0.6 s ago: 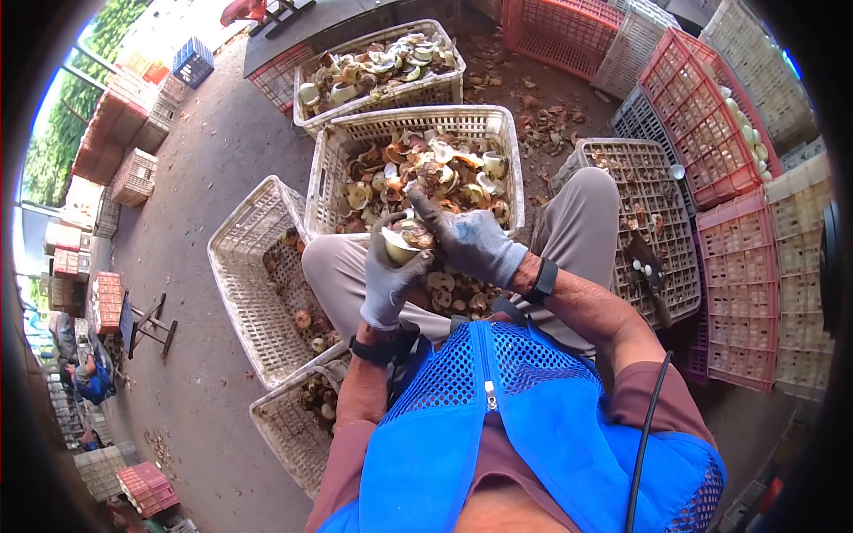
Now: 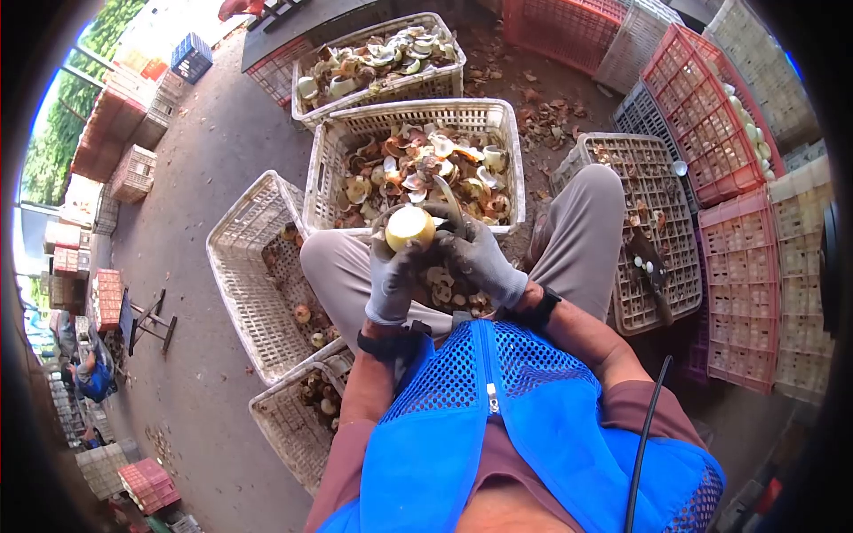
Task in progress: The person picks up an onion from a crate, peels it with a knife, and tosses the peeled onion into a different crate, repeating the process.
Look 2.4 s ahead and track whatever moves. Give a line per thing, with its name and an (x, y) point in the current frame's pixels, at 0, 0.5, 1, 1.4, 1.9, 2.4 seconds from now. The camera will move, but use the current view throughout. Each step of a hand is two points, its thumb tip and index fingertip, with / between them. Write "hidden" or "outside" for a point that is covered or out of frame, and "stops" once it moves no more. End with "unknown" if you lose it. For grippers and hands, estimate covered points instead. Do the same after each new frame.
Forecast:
pale yellow onion: (409, 229) (392, 240) (385, 236) (395, 240) (385, 241) (390, 259)
small peeling knife: (450, 203) (423, 248) (437, 254) (426, 248) (425, 235) (436, 254)
left hand: (414, 245)/(405, 214) (409, 260)/(385, 213) (369, 250)/(395, 221) (383, 252)/(398, 219) (377, 260)/(386, 218) (391, 285)/(389, 218)
right hand: (437, 239)/(424, 212) (438, 262)/(418, 210) (454, 264)/(432, 209) (446, 257)/(419, 214) (427, 262)/(403, 230) (446, 267)/(414, 230)

